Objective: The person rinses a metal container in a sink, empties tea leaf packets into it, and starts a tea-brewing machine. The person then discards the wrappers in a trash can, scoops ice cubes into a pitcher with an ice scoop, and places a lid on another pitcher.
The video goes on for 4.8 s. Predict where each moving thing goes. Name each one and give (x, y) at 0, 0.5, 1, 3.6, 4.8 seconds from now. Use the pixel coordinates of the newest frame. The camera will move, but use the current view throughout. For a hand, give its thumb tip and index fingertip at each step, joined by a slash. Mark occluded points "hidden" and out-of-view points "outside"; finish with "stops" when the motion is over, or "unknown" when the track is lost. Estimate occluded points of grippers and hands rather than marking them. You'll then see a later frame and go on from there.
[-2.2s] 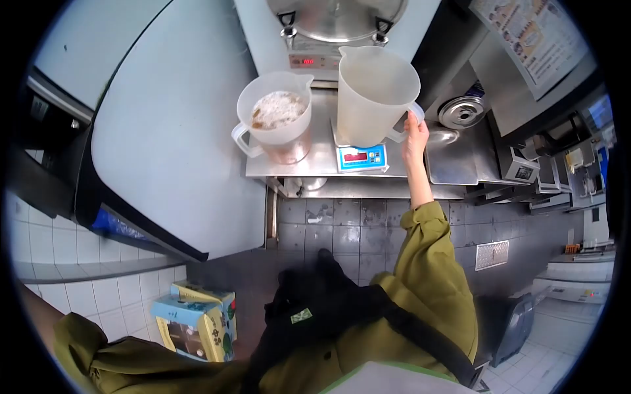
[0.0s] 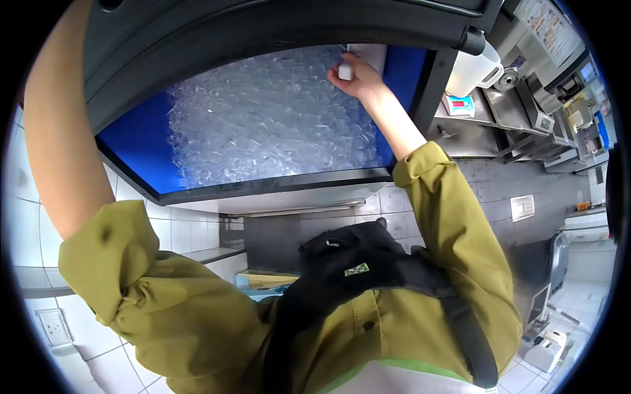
white plastic ice scoop: hidden (338, 131) hidden (520, 69) (518, 55)
black ice machine door: hidden (240, 27) hidden outside outside

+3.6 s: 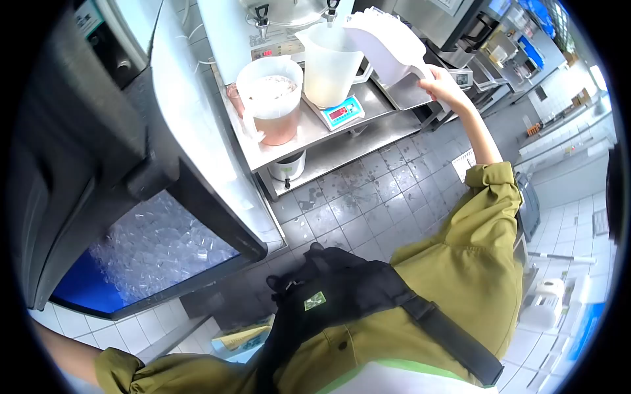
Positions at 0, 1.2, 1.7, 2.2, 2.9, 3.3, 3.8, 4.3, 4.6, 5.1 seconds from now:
white plastic ice scoop: (386, 47) (379, 28) (237, 120) (156, 212) (158, 213) (169, 263) (271, 129) (371, 42) (374, 27) (226, 315)
black ice machine door: (74, 167) (68, 179) (60, 213) (56, 242) (44, 238) (47, 225) (47, 193) (51, 154) (45, 148) (44, 130)
right hand: (419, 79)/(416, 73) (413, 30)/(416, 29) unknown

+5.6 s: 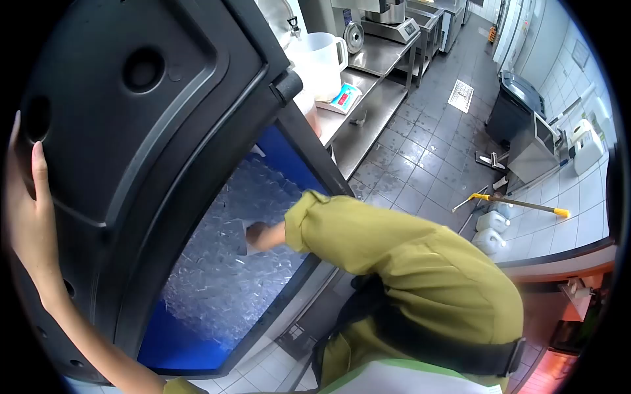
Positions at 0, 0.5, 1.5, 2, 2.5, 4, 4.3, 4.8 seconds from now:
white plastic ice scoop: (240, 237) (239, 231) (225, 234) (246, 219) hidden (275, 239) (242, 233) (250, 230)
black ice machine door: (133, 128) (132, 136) (122, 253) (130, 228) hidden (145, 169) (139, 250) (135, 252)
right hand: (257, 241)/(257, 237) (261, 241)/(263, 231) (241, 241)/(243, 229) (288, 228)/(292, 215) unknown

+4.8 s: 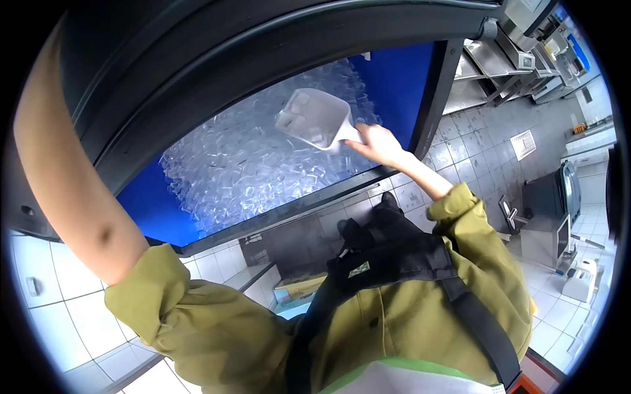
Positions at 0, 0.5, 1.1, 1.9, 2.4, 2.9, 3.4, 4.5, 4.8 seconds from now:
large translucent plastic pitcher: (457, 33) (457, 33) (457, 33) (457, 33) (457, 33) (457, 33) (457, 33) (443, 25) (493, 44)
white plastic ice scoop: (317, 119) (501, 132) (493, 3) (427, 170) (382, 86) (399, 66) (408, 61) hidden hidden
black ice machine door: (202, 54) outside outside outside outside outside hidden (439, 116) (439, 116)
right hand: (350, 144)/(359, 135) (555, 166)/(548, 154) (516, 11)/(518, 9) (467, 235)/(456, 225) (362, 106)/(362, 102) (365, 78)/(364, 70) (415, 132)/(387, 135) (476, 31)/(473, 30) (518, 49)/(517, 48)

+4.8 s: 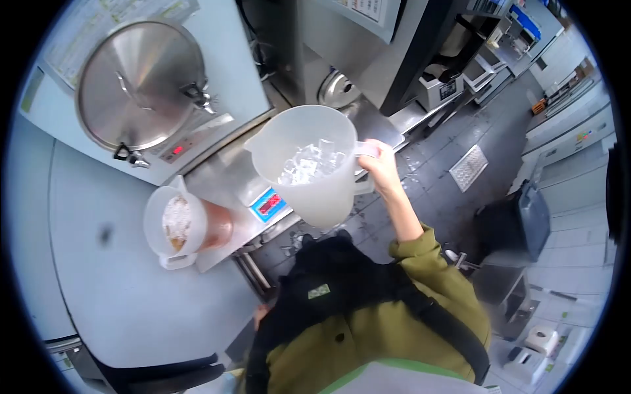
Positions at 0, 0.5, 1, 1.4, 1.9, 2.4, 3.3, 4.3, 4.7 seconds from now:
large translucent plastic pitcher: (309, 165) (376, 126) (361, 128) (358, 114) (358, 114) (358, 114) (358, 114) hidden hidden
left hand: (276, 303)/(275, 305) (300, 276)/(301, 279) (309, 288)/(310, 290) (215, 274)/(212, 271) (157, 256)/(162, 251) (159, 256)/(161, 254) (406, 179)/(405, 184) (526, 25)/(525, 23) outside
right hand: (359, 161)/(357, 156) (415, 125)/(417, 123) (409, 105)/(412, 97) (415, 113)/(420, 113) (363, 184)/(362, 185) (366, 192)/(363, 190) (498, 170)/(497, 171) (536, 114)/(535, 114) (534, 100)/(533, 100)

